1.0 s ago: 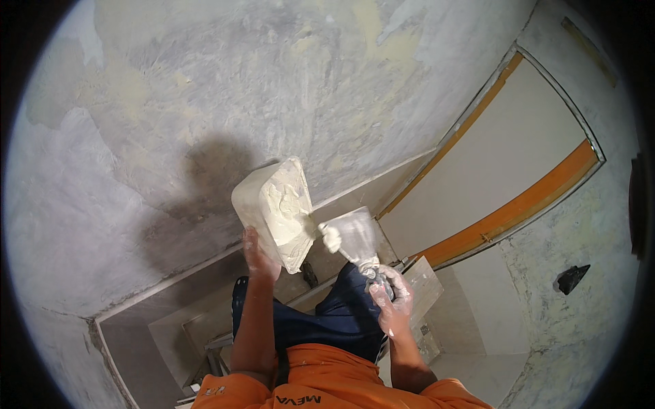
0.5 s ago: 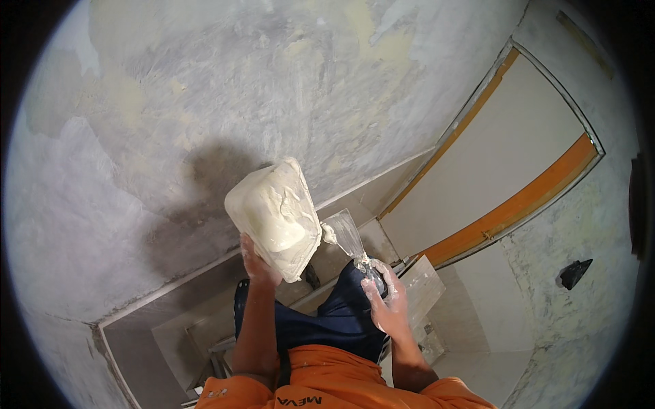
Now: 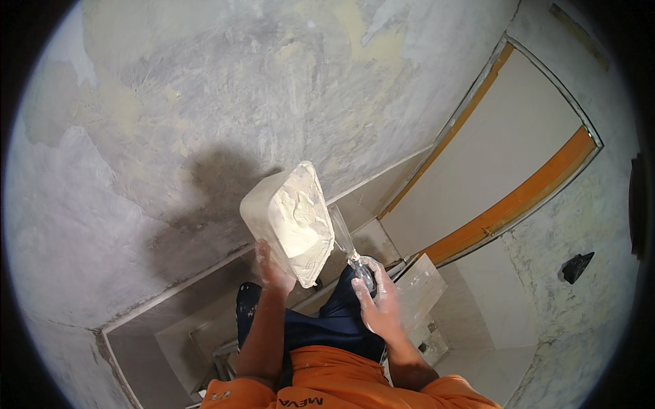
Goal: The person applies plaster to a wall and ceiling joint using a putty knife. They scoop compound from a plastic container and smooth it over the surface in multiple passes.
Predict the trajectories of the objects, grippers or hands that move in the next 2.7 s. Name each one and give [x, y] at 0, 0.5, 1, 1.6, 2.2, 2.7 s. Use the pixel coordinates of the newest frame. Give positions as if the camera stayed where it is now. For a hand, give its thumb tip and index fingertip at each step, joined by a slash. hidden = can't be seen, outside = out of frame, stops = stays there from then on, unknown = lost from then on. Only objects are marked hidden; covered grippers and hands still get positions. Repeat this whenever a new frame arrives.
plastic tub of plaster: [289, 220] [282, 213] [277, 217] [283, 231] [299, 233] [322, 237]
metal putty knife: [349, 248] [353, 244] [345, 260] [325, 278] [328, 268] [349, 250]
left hand: [252, 236]/[269, 222] [252, 230]/[264, 219] [244, 231]/[260, 218] [243, 249]/[262, 223] [256, 243]/[278, 222] [281, 238]/[307, 223]
right hand: [359, 280]/[364, 261] [362, 279]/[367, 259] [363, 286]/[366, 273] [349, 293]/[341, 294] [349, 281]/[343, 279] [361, 264]/[357, 259]

